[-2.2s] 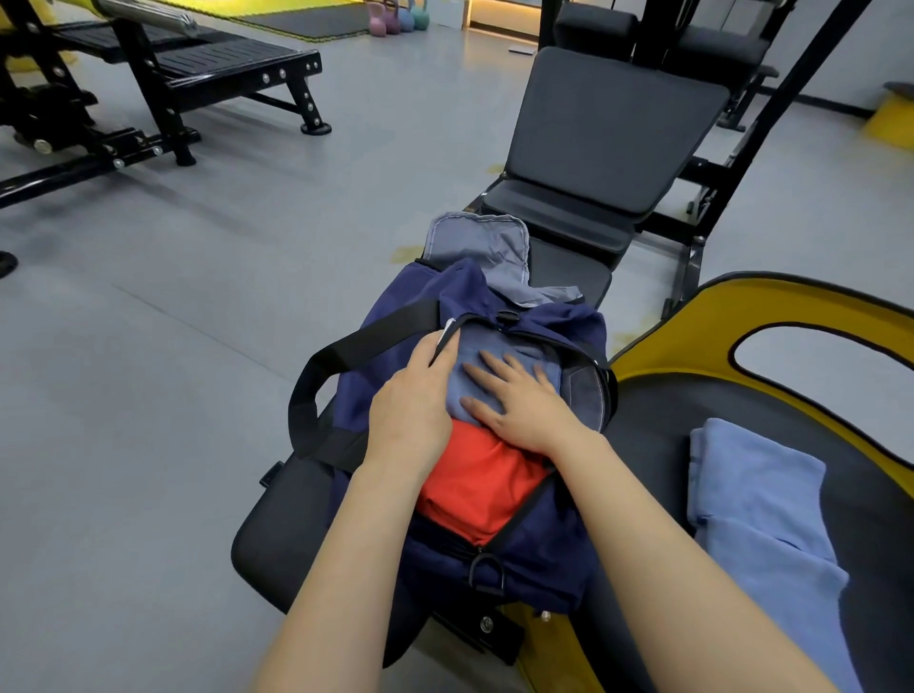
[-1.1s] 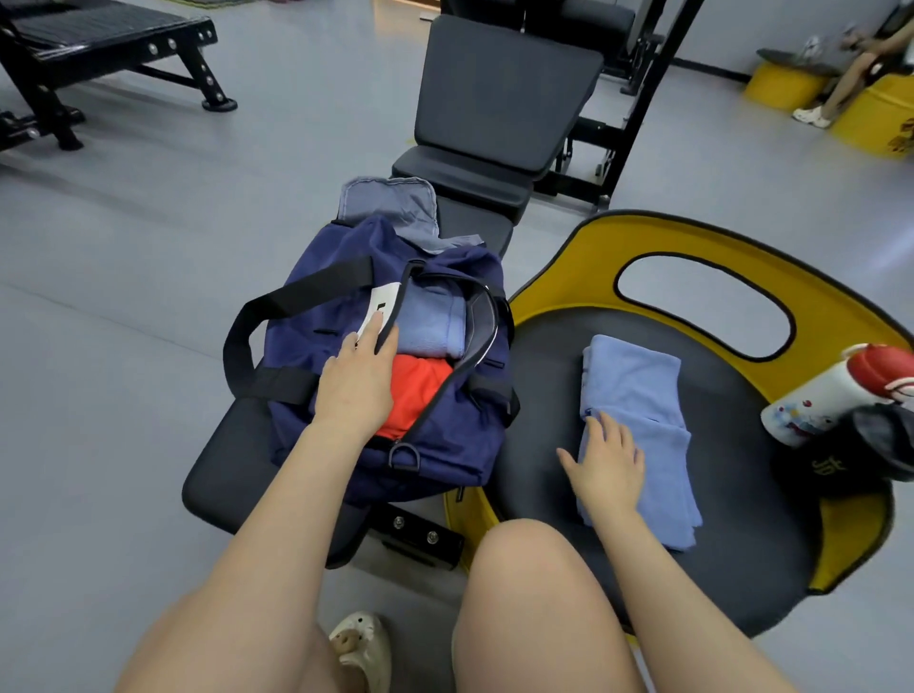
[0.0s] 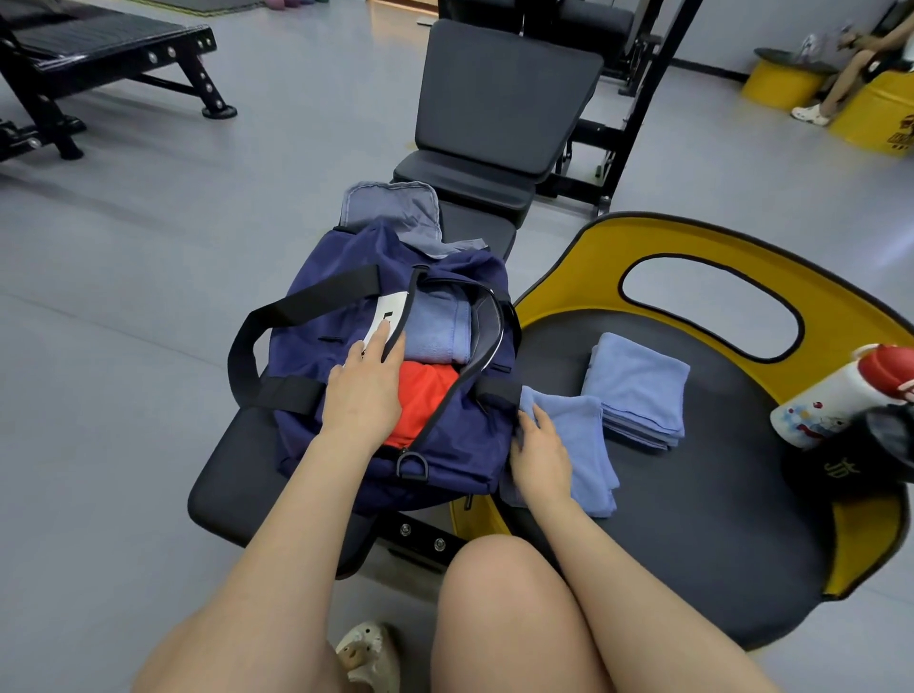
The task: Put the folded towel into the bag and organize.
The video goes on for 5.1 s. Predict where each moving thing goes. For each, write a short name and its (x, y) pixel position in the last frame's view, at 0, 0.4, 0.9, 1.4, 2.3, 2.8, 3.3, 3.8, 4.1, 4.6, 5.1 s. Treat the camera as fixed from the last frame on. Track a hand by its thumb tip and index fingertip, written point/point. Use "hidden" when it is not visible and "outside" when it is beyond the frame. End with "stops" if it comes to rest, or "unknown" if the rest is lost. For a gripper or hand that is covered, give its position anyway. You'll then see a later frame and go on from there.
folded blue towel: (568, 449) (568, 438) (579, 447) (578, 435) (414, 241) (406, 275) (402, 310) (411, 306) (414, 313) (427, 328) (427, 328)
left hand: (374, 376)/(395, 320) (373, 376)/(394, 322) (376, 375)/(395, 322) (354, 366)/(383, 305) (326, 320)/(345, 261) (316, 315)/(322, 252) (316, 310)/(328, 248) (321, 313)/(330, 246) (342, 320)/(341, 249) (358, 340)/(366, 283) (373, 342)/(380, 293)
right hand: (521, 433)/(519, 404) (575, 427)/(587, 401) (583, 443)/(596, 442) (583, 418)/(589, 417) (433, 279)/(429, 255) (427, 313)/(404, 304) (381, 319)/(383, 301) (383, 331)/(376, 285) (367, 344)/(376, 304) (447, 326)/(455, 288) (536, 368)/(543, 383)

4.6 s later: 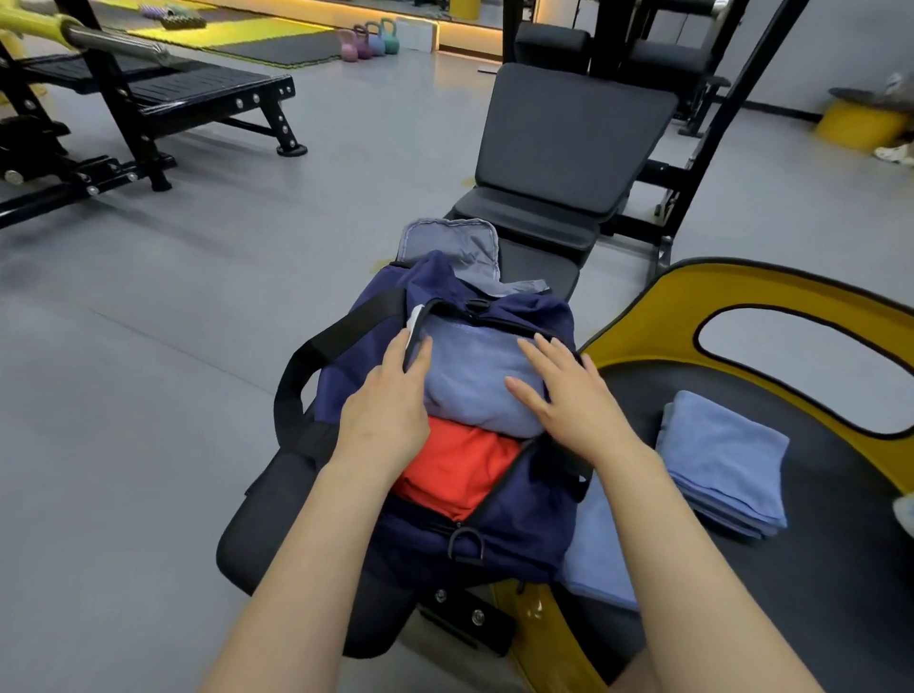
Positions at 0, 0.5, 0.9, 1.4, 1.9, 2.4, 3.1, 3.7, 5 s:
folded blue towel: (603, 543) (603, 543) (645, 558) (645, 516) (637, 520) (635, 524) (621, 408) (465, 323) (480, 357)
left hand: (410, 389)/(424, 327) (426, 392)/(437, 338) (427, 392)/(438, 340) (428, 394)/(439, 338) (430, 393)/(440, 339) (429, 393)/(438, 339) (394, 379)/(421, 311) (383, 377)/(402, 302) (406, 349)/(425, 300)
right hand: (509, 379)/(519, 335) (605, 429)/(612, 447) (573, 501)/(586, 495) (621, 472)/(628, 460) (606, 464)/(648, 480) (621, 501)/(630, 497) (607, 383)/(613, 373) (489, 358)/(474, 335) (445, 382)/(440, 349)

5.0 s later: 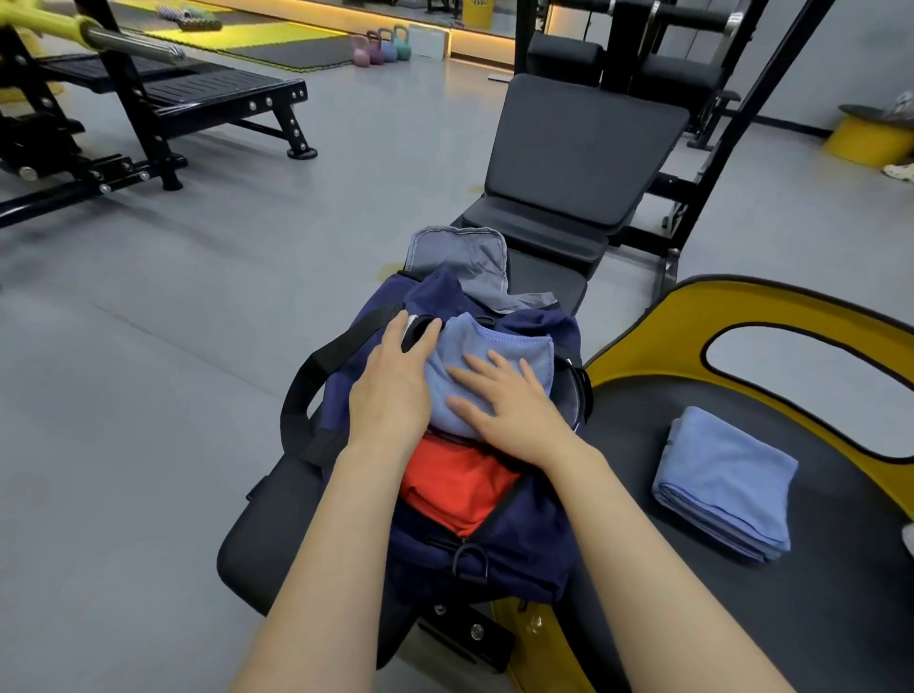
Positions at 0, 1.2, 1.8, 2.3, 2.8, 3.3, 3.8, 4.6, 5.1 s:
folded blue towel: (488, 372) (478, 376) (497, 387) (507, 389) stops
folded blue towel: (728, 476) (728, 476) (728, 476) (728, 476) (734, 477) (664, 453) (653, 458) (632, 457) (639, 457)
left hand: (414, 361)/(434, 312) (422, 318)/(437, 284) (420, 394)/(449, 326) (433, 405)/(465, 342) (438, 402)/(470, 343) stops
right hand: (452, 394)/(447, 360) (511, 325)/(504, 316) (434, 375)/(440, 338) (614, 367)/(619, 350) (643, 484)/(699, 447) (620, 475)/(627, 436) (606, 453)/(614, 445) (661, 450)/(659, 409) (629, 444)/(682, 440)

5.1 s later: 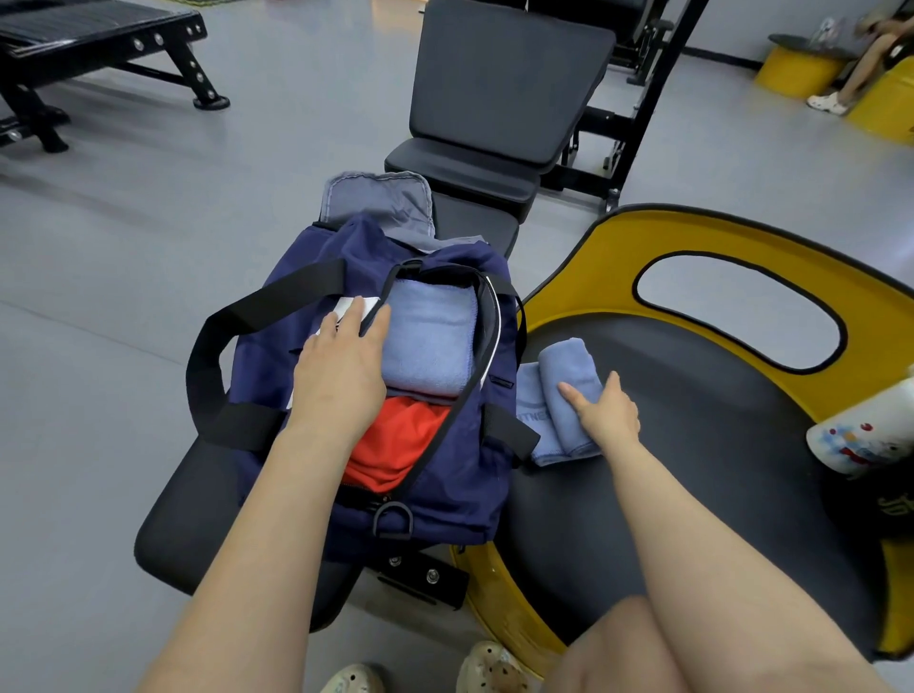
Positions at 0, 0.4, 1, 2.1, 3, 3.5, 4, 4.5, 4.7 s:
folded blue towel: (571, 393) (580, 385) (547, 257) (406, 310) (407, 320) (414, 322) stops
blue towel with printed logo: (536, 420) (536, 420) (536, 420) (536, 420) (536, 420) (536, 420) (565, 400) (546, 392) (545, 401)
left hand: (353, 352)/(379, 292) (351, 354)/(377, 291) (324, 340)/(359, 272) (303, 302)/(318, 244) (321, 327)/(330, 252) (313, 340)/(341, 260) (323, 341)/(355, 263) stops
right hand: (561, 382)/(612, 373) (576, 369)/(587, 375) (548, 244)/(555, 230) (374, 334)/(367, 306) (347, 364)/(343, 287) (516, 310)/(516, 279) (524, 414)/(540, 391) (560, 382)/(564, 341) (554, 382)/(572, 359)

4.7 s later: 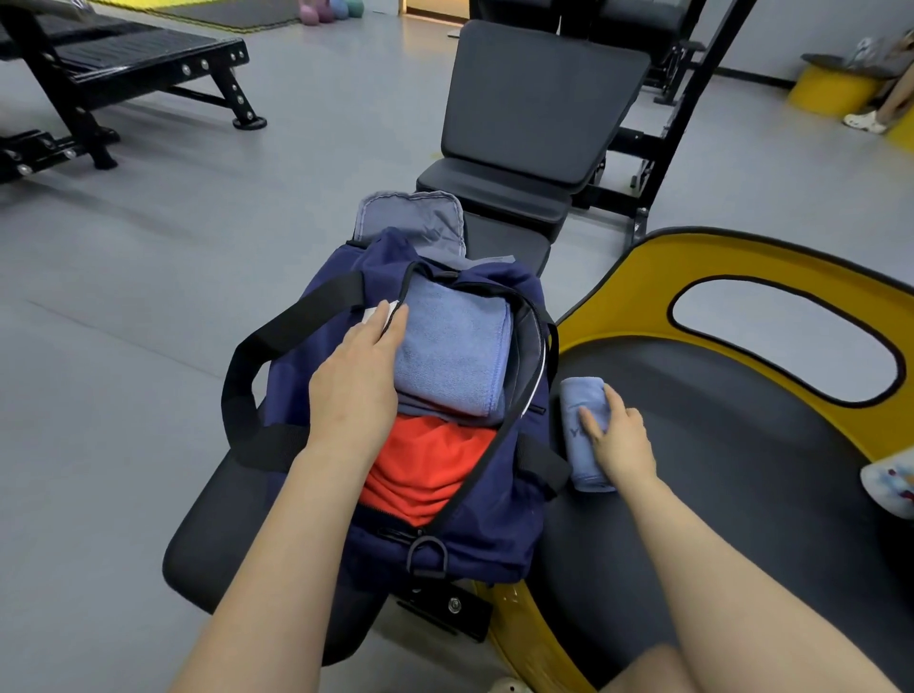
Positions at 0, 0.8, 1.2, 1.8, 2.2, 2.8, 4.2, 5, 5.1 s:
navy duffel bag: (411, 410) (411, 409) (410, 409) (414, 416) (412, 415) (410, 413) (404, 413) (596, 481) (649, 524)
blue towel with printed logo: (586, 433) (579, 390) (565, 262) (450, 282) (441, 312) (451, 331) (443, 322) hidden hidden
left hand: (358, 364)/(395, 288) (356, 359)/(388, 283) (361, 352)/(382, 281) (347, 342)/(370, 275) (342, 339)/(360, 264) (375, 327)/(388, 251) (360, 250)/(381, 231) (683, 108)/(739, 94) (800, 115)/(863, 97)
right hand: (587, 408)/(606, 385) (575, 374)/(597, 343) (562, 262)/(585, 210) (451, 342)/(440, 323) (401, 360)/(393, 305) (401, 342)/(397, 296) (543, 257)/(535, 282) (857, 210)/(801, 139) outside

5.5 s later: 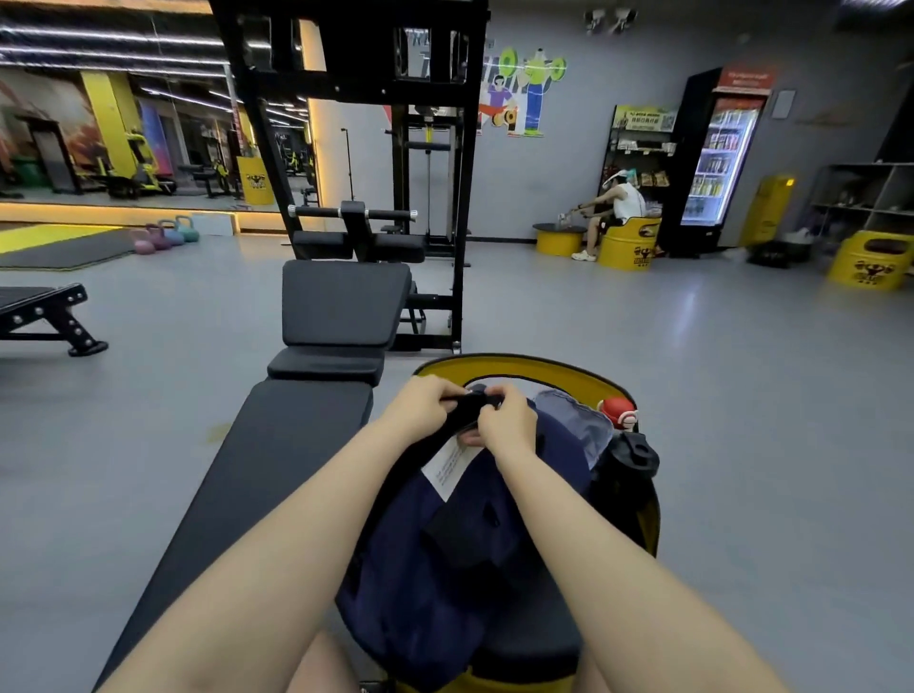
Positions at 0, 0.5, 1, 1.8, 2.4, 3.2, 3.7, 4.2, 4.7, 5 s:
navy duffel bag: (454, 514) (489, 559) (490, 568) (487, 570) (477, 531) (514, 463) (517, 491) (519, 491) (508, 485) (489, 468)
left hand: (448, 401)/(468, 393) (516, 528)/(496, 475) (506, 565)/(477, 503) (469, 534)/(474, 517) (450, 428)/(474, 422) (488, 363)/(515, 370) (483, 464)/(464, 426) (500, 432)/(493, 427) (504, 464)/(472, 439) (476, 442)/(451, 416)
right hand: (496, 411)/(485, 392) (526, 477)/(533, 464) (518, 538)/(489, 484) (511, 503)/(496, 510) (510, 421)/(504, 422) (526, 382)/(520, 393) (544, 453)/(531, 414) (528, 438)/(522, 434) (518, 460)/(544, 447) (489, 443)/(521, 433)

